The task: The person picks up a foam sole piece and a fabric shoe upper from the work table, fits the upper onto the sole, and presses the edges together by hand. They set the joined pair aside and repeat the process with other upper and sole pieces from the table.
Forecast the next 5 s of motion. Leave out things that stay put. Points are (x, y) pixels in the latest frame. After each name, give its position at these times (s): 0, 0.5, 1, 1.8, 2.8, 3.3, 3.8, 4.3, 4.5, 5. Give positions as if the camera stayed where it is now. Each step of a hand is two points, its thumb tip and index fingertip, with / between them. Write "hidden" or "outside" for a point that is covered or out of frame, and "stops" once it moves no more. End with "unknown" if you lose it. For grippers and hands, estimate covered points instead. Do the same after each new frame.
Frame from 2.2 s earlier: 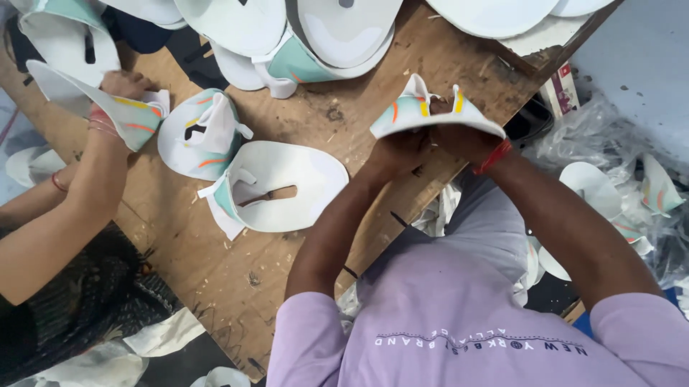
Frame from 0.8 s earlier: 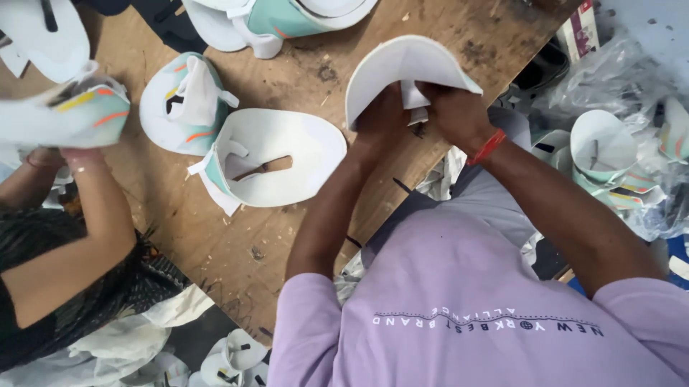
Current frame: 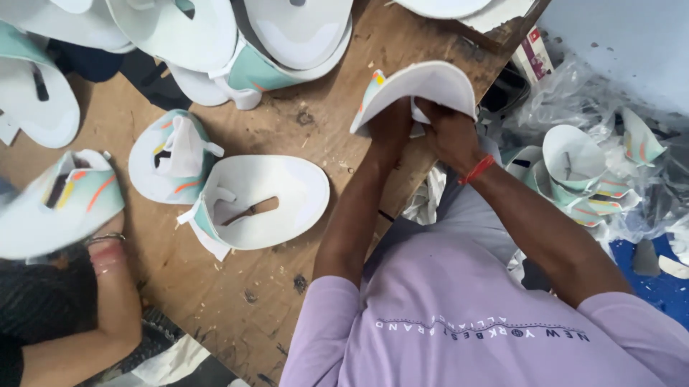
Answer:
white and mint shoe upper with orange stripes: (415, 91) (407, 93) (409, 138) (404, 107) (351, 111) (357, 109) (361, 114) (367, 106) (363, 110) (390, 76)
left hand: (409, 89)/(410, 82) (402, 92)/(402, 83) (410, 117)/(413, 111) (405, 121)/(411, 108) (360, 109)/(354, 93) (368, 94)/(367, 80) (367, 140)/(368, 108) (406, 157)/(396, 131) (406, 161)/(403, 138) (390, 112)/(363, 80)
right hand: (426, 125)/(415, 98) (421, 123)/(412, 100) (425, 128)/(405, 113) (407, 111)/(399, 94) (388, 112)/(373, 98) (402, 113)/(383, 95) (381, 157)/(379, 118) (371, 129)/(366, 113) (379, 141)/(374, 122) (415, 149)/(417, 144)

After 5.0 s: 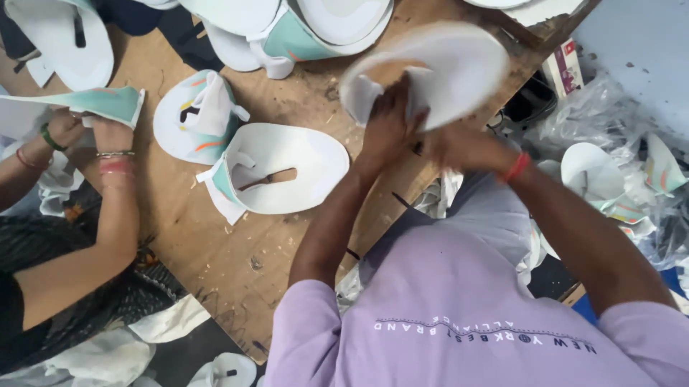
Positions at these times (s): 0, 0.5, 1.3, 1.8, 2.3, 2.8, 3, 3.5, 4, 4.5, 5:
white and mint shoe upper with orange stripes: (425, 75) (431, 98) (440, 107) (443, 108) (441, 113) (434, 109) (421, 94) (467, 92) (485, 91) (505, 93) (431, 103)
left hand: (420, 110)/(398, 76) (416, 147)/(399, 96) (392, 128)/(396, 107) (402, 126)/(404, 106) (425, 159)/(410, 117) (428, 177)/(423, 151) (428, 172)/(424, 152) (417, 168)/(401, 135) (490, 186)/(477, 156) (471, 159)/(456, 142) (513, 232)/(526, 222)
right hand: (441, 150)/(443, 146) (402, 112)/(392, 94) (394, 115)/(393, 94) (407, 103)/(403, 89) (423, 153)/(416, 136) (393, 140)/(387, 119) (357, 158)/(360, 127) (479, 131)/(473, 111) (496, 120)/(572, 87) (525, 129)/(522, 102) (524, 72)/(486, 80)

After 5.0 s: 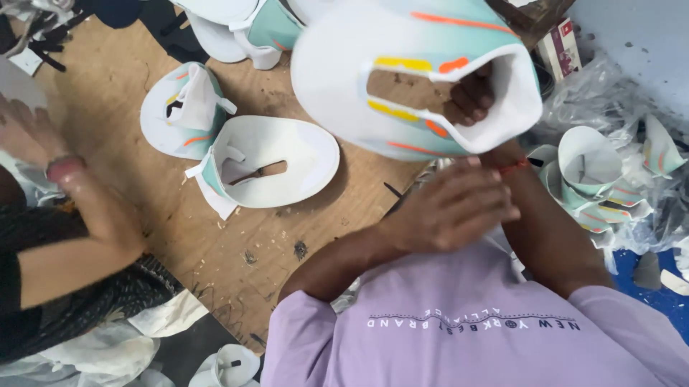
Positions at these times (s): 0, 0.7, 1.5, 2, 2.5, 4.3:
white and mint shoe upper with orange stripes: (415, 81) (397, 78) (449, 73) (451, 76) (455, 75) (577, 176)
left hand: (493, 208)/(505, 197) (489, 219)/(502, 201) (424, 117)/(417, 81) (428, 116)/(425, 81) (418, 99)/(414, 80) (405, 140)/(404, 123)
right hand: (506, 47)/(468, 56) (494, 74)/(477, 82) (473, 85)/(460, 70) (474, 85)/(462, 78) (460, 95)/(460, 66) (628, 144)/(615, 156)

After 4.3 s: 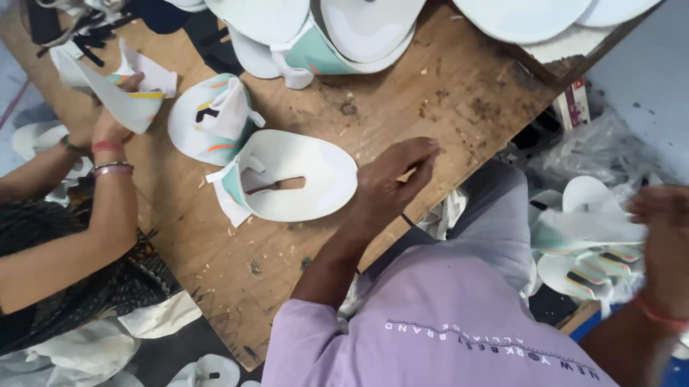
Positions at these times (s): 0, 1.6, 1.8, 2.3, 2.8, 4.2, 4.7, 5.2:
white and mint shoe upper with orange stripes: hidden hidden outside (440, 164) (433, 112) (404, 90) (410, 102) (436, 81)
left hand: (430, 159)/(431, 143) outside (359, 20)/outside (374, 77)/(367, 65) (347, 61)/(347, 56) (424, 93)/(427, 84) (415, 108)/(410, 86) (416, 109)/(411, 87)
right hand: (642, 189)/(628, 199) (446, 147)/(449, 146) (466, 129)/(503, 96) (476, 145)/(464, 118) (474, 111)/(475, 91) (417, 165)/(408, 131) (417, 153)/(412, 131) (447, 84)/(442, 72)

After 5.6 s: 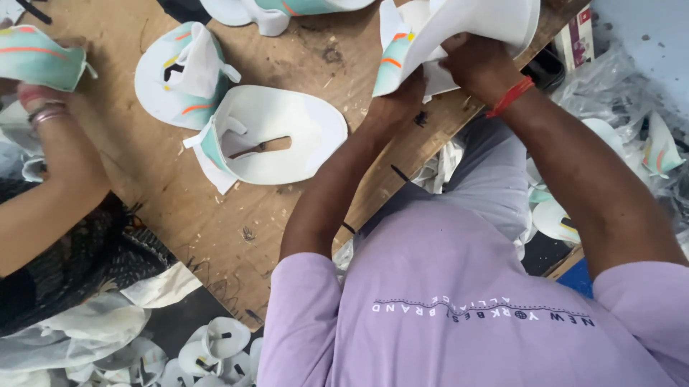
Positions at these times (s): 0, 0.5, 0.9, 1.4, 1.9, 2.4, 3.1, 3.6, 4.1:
white and mint shoe upper with orange stripes: (447, 38) (426, 49) (447, 13) (455, 14) (452, 52) (465, 50) (477, 58) (430, 30) (434, 83)
left hand: (420, 71)/(420, 49) (447, 78)/(431, 44) (444, 76)/(434, 46) (451, 77)/(440, 53) (461, 84)/(444, 49) (456, 82)/(449, 51) (459, 91)/(461, 73) (415, 52)/(426, 32) (427, 91)/(431, 82)
right hand: (446, 65)/(446, 43) (424, 41)/(420, 33) (429, 35)/(433, 16) (433, 60)/(437, 38) (439, 80)/(443, 56) (453, 63)/(453, 52) (462, 77)/(458, 63) (459, 101)/(442, 71) (443, 99)/(432, 71)

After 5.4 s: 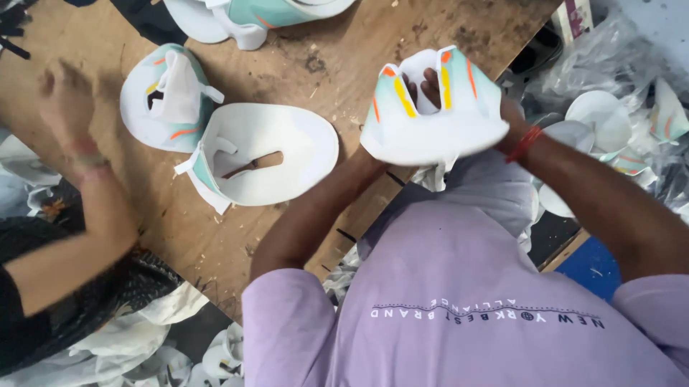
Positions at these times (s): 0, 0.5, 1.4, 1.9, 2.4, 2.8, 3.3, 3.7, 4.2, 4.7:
white and mint shoe upper with orange stripes: (431, 111) (431, 88) (360, 81) (371, 80) (367, 72) (376, 61) (395, 66) (402, 57) (391, 66) (384, 69)
left hand: (438, 84)/(444, 80) (445, 88)/(443, 72) (368, 82)/(365, 70) (394, 91)/(374, 57) (393, 90)/(388, 70) (393, 75)/(388, 60) (409, 51)/(407, 41) (408, 80)/(402, 53) (394, 73)/(395, 43) (428, 119)/(426, 92)
right hand: (433, 102)/(424, 71) (441, 86)/(428, 62) (392, 106)/(385, 72) (398, 94)/(387, 72) (403, 75)/(397, 61) (412, 72)/(405, 56) (426, 93)/(420, 70) (438, 75)/(430, 57) (418, 120)/(423, 60) (402, 82)/(398, 61)

